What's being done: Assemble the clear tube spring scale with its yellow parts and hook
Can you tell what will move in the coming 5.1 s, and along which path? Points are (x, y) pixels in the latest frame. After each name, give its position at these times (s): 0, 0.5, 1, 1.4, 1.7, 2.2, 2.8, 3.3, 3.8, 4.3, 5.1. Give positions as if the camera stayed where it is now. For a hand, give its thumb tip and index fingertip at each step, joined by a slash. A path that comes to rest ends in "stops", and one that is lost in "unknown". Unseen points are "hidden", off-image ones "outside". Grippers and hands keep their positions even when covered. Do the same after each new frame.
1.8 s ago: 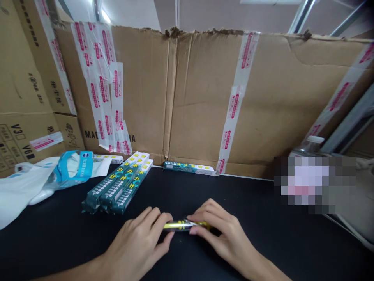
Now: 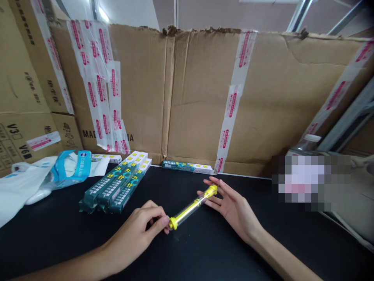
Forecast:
clear and yellow spring scale: (194, 206) (197, 202) (198, 205) (198, 203) (201, 204) (211, 196) (239, 177) (243, 173) (248, 171) (253, 170) (266, 165)
long green and white box: (188, 167) (188, 167) (188, 167) (188, 167) (188, 167) (188, 167) (188, 167) (188, 170) (185, 174) (175, 191) (175, 191)
left hand: (170, 216)/(169, 233) (173, 228)/(169, 238) (178, 236)/(183, 246) (170, 199)/(170, 210) (175, 180)/(173, 178) (177, 173)/(177, 163) (175, 174)/(173, 163) (175, 175)/(176, 165) (164, 178)/(170, 170) (149, 192)/(156, 185) (151, 188)/(159, 187)
right hand: (219, 181)/(210, 177) (210, 190)/(214, 171) (209, 194)/(210, 181) (212, 194)/(210, 194) (212, 189)/(207, 192) (217, 190)/(235, 164) (247, 170)/(240, 165) (248, 168)/(245, 163) (255, 165)/(246, 163) (259, 166)/(249, 159) (277, 162)/(264, 156)

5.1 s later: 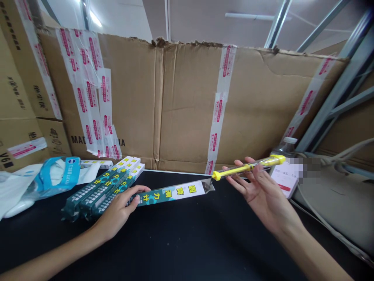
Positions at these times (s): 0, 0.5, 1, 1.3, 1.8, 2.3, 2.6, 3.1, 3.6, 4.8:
clear and yellow spring scale: (248, 167) (242, 172) (240, 172) (251, 170) (252, 170) (254, 169) (252, 170) (252, 171) (252, 171) (260, 171)
long green and white box: (165, 195) (165, 196) (170, 211) (166, 200) (165, 197) (166, 197) (165, 196) (166, 192) (166, 193) (166, 197)
left hand: (142, 193)/(150, 192) (142, 193)/(151, 192) (145, 201)/(155, 196) (143, 197)/(151, 192) stops
right hand: (256, 164)/(246, 159) (244, 169)/(236, 164) (243, 170)/(238, 165) (253, 168)/(246, 163) (260, 167)/(250, 163) (259, 166)/(251, 162) (256, 167)/(249, 163) (253, 169)/(247, 165) (253, 169)/(246, 165) (266, 167)/(257, 164)

